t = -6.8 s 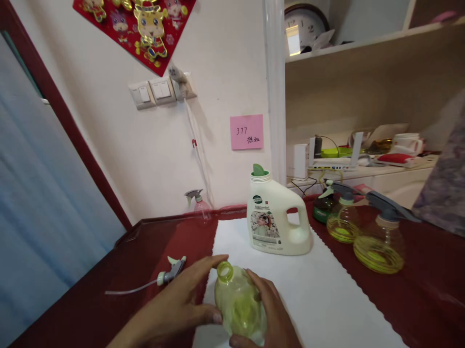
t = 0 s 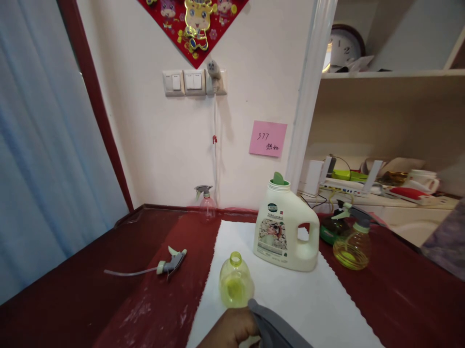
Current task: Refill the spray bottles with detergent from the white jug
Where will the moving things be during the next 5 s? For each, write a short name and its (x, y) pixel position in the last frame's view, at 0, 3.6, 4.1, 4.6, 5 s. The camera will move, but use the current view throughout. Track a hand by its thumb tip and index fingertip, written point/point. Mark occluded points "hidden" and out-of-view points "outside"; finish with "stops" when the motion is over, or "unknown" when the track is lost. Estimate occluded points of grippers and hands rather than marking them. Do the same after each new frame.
gray spray head with peach trigger: (275, 328) (281, 308) (232, 289) (143, 209) (130, 205)
left hand: outside outside/(287, 328) (247, 328)/(242, 291) (166, 219)/(171, 213) (155, 209)/(160, 206)

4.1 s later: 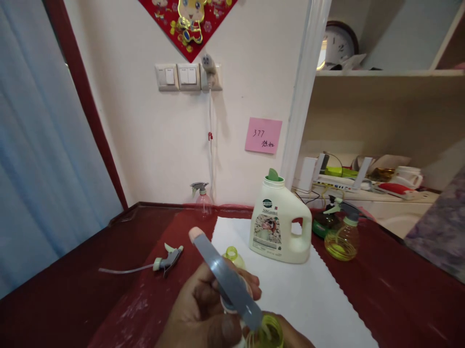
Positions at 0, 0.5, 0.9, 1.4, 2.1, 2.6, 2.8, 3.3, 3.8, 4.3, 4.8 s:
ribbed yellow spray bottle: hidden hidden (274, 263) (263, 251) stops
gray spray head with peach trigger: (227, 280) (138, 206) (123, 202) (123, 201) (122, 202) (122, 202) (124, 202) (125, 202) (125, 202) (127, 202) (132, 202)
left hand: (241, 315)/(236, 282) (161, 216)/(166, 209) (150, 206)/(154, 203) (150, 208)/(152, 204) (150, 208)/(151, 206) (150, 207)/(152, 207) (149, 208)/(154, 207) (151, 209)/(154, 207) (151, 210)/(155, 209) (153, 210)/(157, 208) (157, 210)/(161, 208)

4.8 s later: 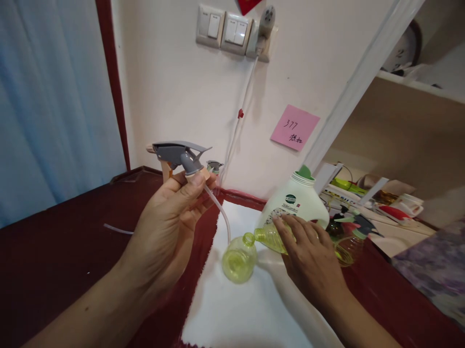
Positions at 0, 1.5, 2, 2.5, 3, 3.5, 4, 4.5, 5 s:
ribbed yellow spray bottle: (278, 239) (277, 239) (277, 241) (278, 243) (283, 244) (288, 244) (286, 241) (277, 234) (275, 233)
gray spray head with peach trigger: (179, 157) (186, 160) (189, 161) (193, 163) (193, 164) (195, 162) (202, 166) (196, 165) (195, 163)
left hand: (206, 173)/(209, 172) (211, 175)/(213, 174) (214, 176)/(217, 176) (216, 180)/(218, 178) (216, 178)/(218, 175) (217, 179)/(218, 177) (223, 181)/(219, 179) (217, 181)/(218, 177) (218, 180)/(218, 175)
right hand: (288, 243)/(274, 220) (288, 245)/(274, 222) (287, 247)/(274, 222) (289, 251)/(275, 226) (287, 252)/(281, 225) (286, 254)/(285, 222) (290, 249)/(284, 221) (285, 238)/(274, 216) (286, 237)/(272, 216)

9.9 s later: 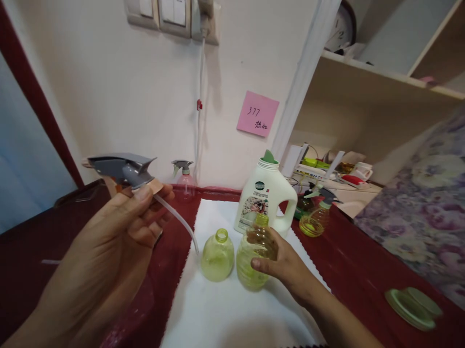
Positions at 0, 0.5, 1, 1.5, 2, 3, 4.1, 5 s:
ribbed yellow spray bottle: (255, 257) (258, 258) (259, 261) (260, 262) (261, 260) (264, 260) stops
gray spray head with peach trigger: (122, 172) (128, 173) (128, 174) (132, 174) (131, 174) (133, 177) hidden (157, 237)
left hand: (155, 185)/(155, 185) (159, 190)/(148, 191) (160, 189)/(162, 186) (159, 190)/(164, 187) (161, 189)/(165, 188) (163, 194)/(170, 191) unknown
right hand: (253, 261)/(252, 229) (249, 272)/(258, 233) (250, 276)/(258, 237) (250, 276)/(258, 237) (252, 277)/(258, 237) (256, 279)/(261, 235) (257, 271)/(265, 234) (258, 270)/(265, 234)

